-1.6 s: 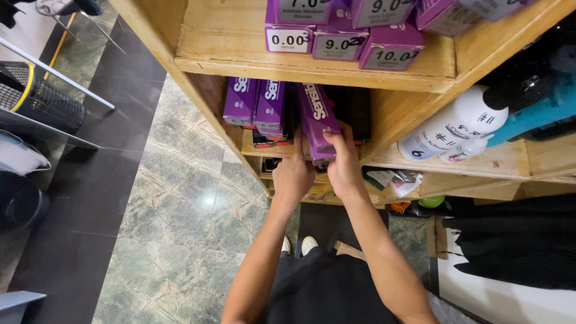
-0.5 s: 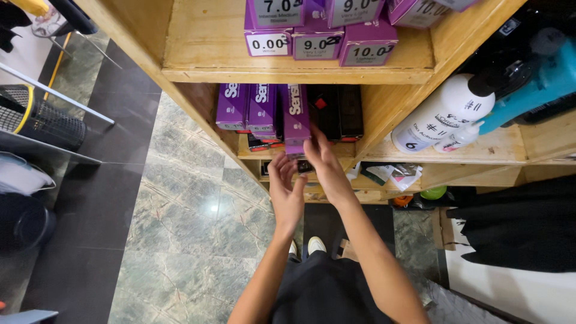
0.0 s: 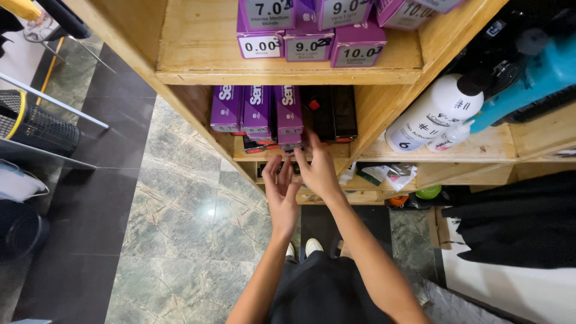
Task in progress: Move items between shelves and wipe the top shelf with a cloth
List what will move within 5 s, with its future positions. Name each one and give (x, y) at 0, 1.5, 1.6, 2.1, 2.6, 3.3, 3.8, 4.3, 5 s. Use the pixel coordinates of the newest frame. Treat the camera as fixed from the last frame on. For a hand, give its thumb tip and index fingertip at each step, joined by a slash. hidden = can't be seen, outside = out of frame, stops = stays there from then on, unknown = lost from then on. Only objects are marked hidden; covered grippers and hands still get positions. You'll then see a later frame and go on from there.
purple dye box labeled 7.0: (268, 13) outside outside (204, 6) (231, 65) (247, 76) (313, 205) (330, 218) (262, 231)
purple dye box labeled 0.00: (260, 40) outside outside outside outside outside (294, 205) (315, 218) (242, 236)
black box with red end: (318, 112) (318, 112) (318, 112) (318, 112) (318, 112) (318, 112) (318, 112) (318, 112) (318, 131)
black box with red end: (345, 112) (345, 112) (345, 112) (345, 112) (345, 112) (345, 112) (345, 112) (345, 112) (344, 89)
left hand: (299, 184)/(279, 161) (192, 57)/(184, 18) (184, 72)/(170, 32) (188, 91)/(153, 51) (210, 93)/(124, 23) (250, 95)/(190, 21) (307, 298)/(263, 293) (333, 279)/(302, 256) (257, 289)/(212, 290)
right hand: (296, 155)/(302, 130) (264, 93)/(247, 15) (262, 94)/(247, 21) (254, 63)/(238, 2) (226, 77)/(164, 16) (295, 112)/(283, 91) (323, 233)/(277, 187) (333, 230)/(310, 204) (304, 108)/(306, 73)

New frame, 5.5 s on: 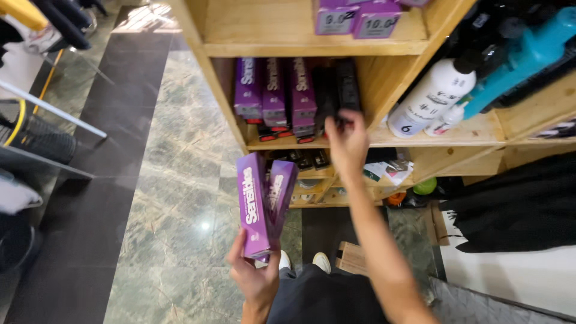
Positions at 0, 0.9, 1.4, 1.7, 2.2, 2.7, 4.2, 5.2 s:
purple dye box labeled 7.0: (280, 193) (310, 190) (313, 190) (311, 192) (320, 196) (327, 196) (357, 181) hidden
purple dye box labeled 0.00: (254, 203) (278, 199) (281, 198) (279, 202) (288, 204) (294, 204) (319, 182) (442, 211)
black box with red end: (326, 97) (332, 102) (331, 97) (325, 97) (326, 121) (324, 121) (326, 95) (323, 100)
black box with red end: (348, 88) (352, 94) (352, 94) (348, 77) (356, 100) (354, 92) (348, 89) (343, 97)
left hand: (279, 251)/(241, 237) (296, 246)/(274, 236) (298, 246)/(277, 234) (296, 251)/(277, 240) (305, 257)/(282, 243) (310, 259)/(288, 241) (325, 244)/(307, 217) (437, 260)/(433, 222)
right hand: (327, 126)/(341, 118) (340, 138)/(345, 141) (332, 142)/(340, 141) (343, 111)/(336, 95) (318, 94)/(329, 74) (322, 90)/(330, 72) (394, 112)/(349, 108) (467, 204)/(437, 190)

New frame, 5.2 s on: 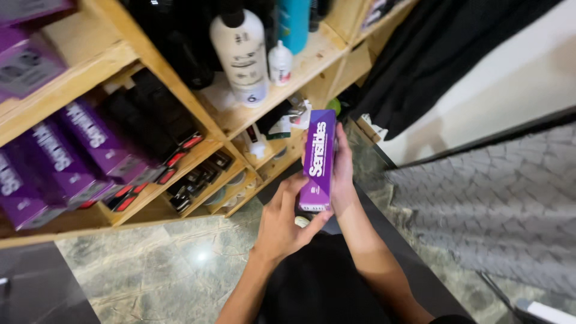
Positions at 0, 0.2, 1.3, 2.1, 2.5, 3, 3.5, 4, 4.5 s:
purple dye box labeled 7.0: hidden hidden (293, 174) (184, 174) hidden hidden hidden hidden hidden
purple dye box labeled 0.00: (318, 159) (324, 158) (278, 164) (166, 176) (141, 150) (134, 143) (133, 130) (123, 125) (128, 125)
left hand: (330, 218)/(307, 187) (335, 214)/(313, 179) (306, 218)/(275, 186) (219, 204)/(185, 201) (203, 178)/(157, 170) (196, 193)/(154, 197) (193, 190)/(163, 187) (192, 183)/(146, 170) (192, 190)/(164, 179)
right hand: (340, 130)/(311, 134) (346, 130)/(319, 134) (297, 133)/(280, 140) (213, 175)/(205, 157) (191, 175)/(176, 161) (179, 167)/(167, 148) (181, 169)/(175, 151) (170, 159)/(169, 148) (176, 159)/(169, 145)

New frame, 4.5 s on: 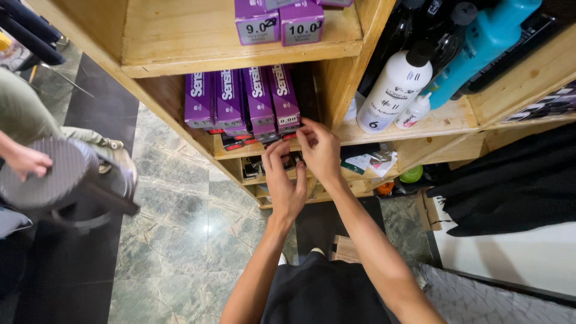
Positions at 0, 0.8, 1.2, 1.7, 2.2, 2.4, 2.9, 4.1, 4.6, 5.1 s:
purple dye box labeled 0.00: (284, 95) (278, 107) stops
purple dye box labeled 9.0: (281, 4) outside outside outside (250, 42) (254, 41) (235, 12) (320, 145) (327, 119) (323, 123)
purple dye box labeled 9.0: (257, 23) (257, 23) outside outside outside outside outside (309, 140) (318, 112) (312, 114)
left hand: (299, 167)/(289, 146) outside (178, 2)/outside (200, 53)/(191, 23) (236, 58)/outside (244, 63)/outside (239, 94)/(234, 14) (320, 194)/(300, 183) (327, 162)/(318, 137) (333, 169)/(313, 141)
right hand: (297, 138)/(300, 125) (311, 97)/(305, 85) (271, 65)/outside (268, 26)/outside (250, 41)/outside (259, 43)/outside (277, 75)/(273, 63) (348, 124)/(309, 124) (335, 156)/(319, 154) (328, 157)/(324, 141)

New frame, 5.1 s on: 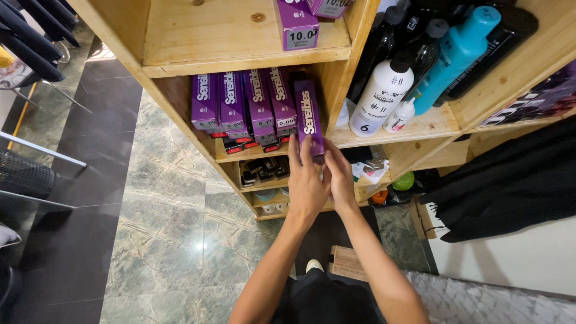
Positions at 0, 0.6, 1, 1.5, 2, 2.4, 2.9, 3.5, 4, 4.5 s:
purple dye box labeled 9.0: (308, 115) (307, 103) stops
purple dye box labeled 10.0: (298, 24) (298, 24) (298, 24) (298, 24) outside outside (207, 1) outside outside outside
purple dye box labeled 10.04: (331, 7) (331, 7) (331, 7) (331, 7) (331, 7) outside outside outside (274, 39) (250, 6)
purple dye box labeled 10.04: outside outside outside outside outside outside outside outside (301, 0) (291, 3)
left hand: (328, 168)/(309, 141) (319, 174)/(304, 151) (315, 176)/(310, 162) (293, 112)/(298, 97) (334, 37)/outside (308, 37)/outside (215, 37)/(203, 2) (282, 14)/outside (271, 76)/outside (261, 52)/outside
right hand: (323, 157)/(319, 142) (322, 151)/(323, 139) (318, 151)/(323, 136) (324, 150)/(322, 143) (380, 19)/outside (324, 12)/outside (286, 28)/outside (292, 58)/(285, 23) (303, 76)/(314, 18) (299, 75)/(317, 46)

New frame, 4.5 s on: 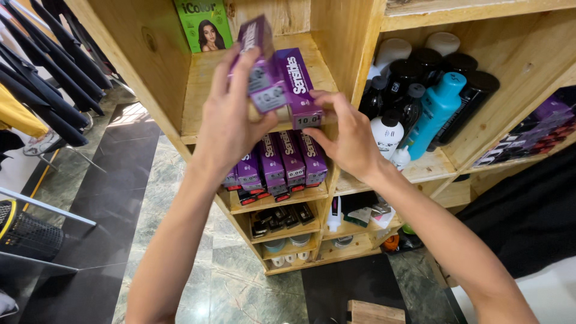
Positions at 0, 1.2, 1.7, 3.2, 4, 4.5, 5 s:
purple dye box labeled 10.0: (254, 52) (299, 99) (343, 270) (394, 218) (382, 211) (378, 209) (371, 206)
purple dye box labeled 10.04: (265, 90) (302, 163) hidden (387, 221) hidden hidden hidden
purple dye box labeled 10.04: (297, 87) hidden hidden (381, 224) hidden hidden hidden
black cloth: hidden hidden hidden hidden hidden (348, 241) (319, 202)
left hand: (273, 120)/(256, 57) (284, 90)/(310, 84) (335, 269)/(330, 243) (361, 202)/(353, 198) (331, 297)/(331, 293) (325, 233)/(326, 224) (275, 215)/(260, 202)
right hand: (305, 136)/(318, 114) (320, 109)/(306, 98) (365, 278)/(355, 250) (393, 221)/(391, 221) (383, 198)/(383, 198) (392, 239)/(361, 234) (360, 200)/(366, 171)

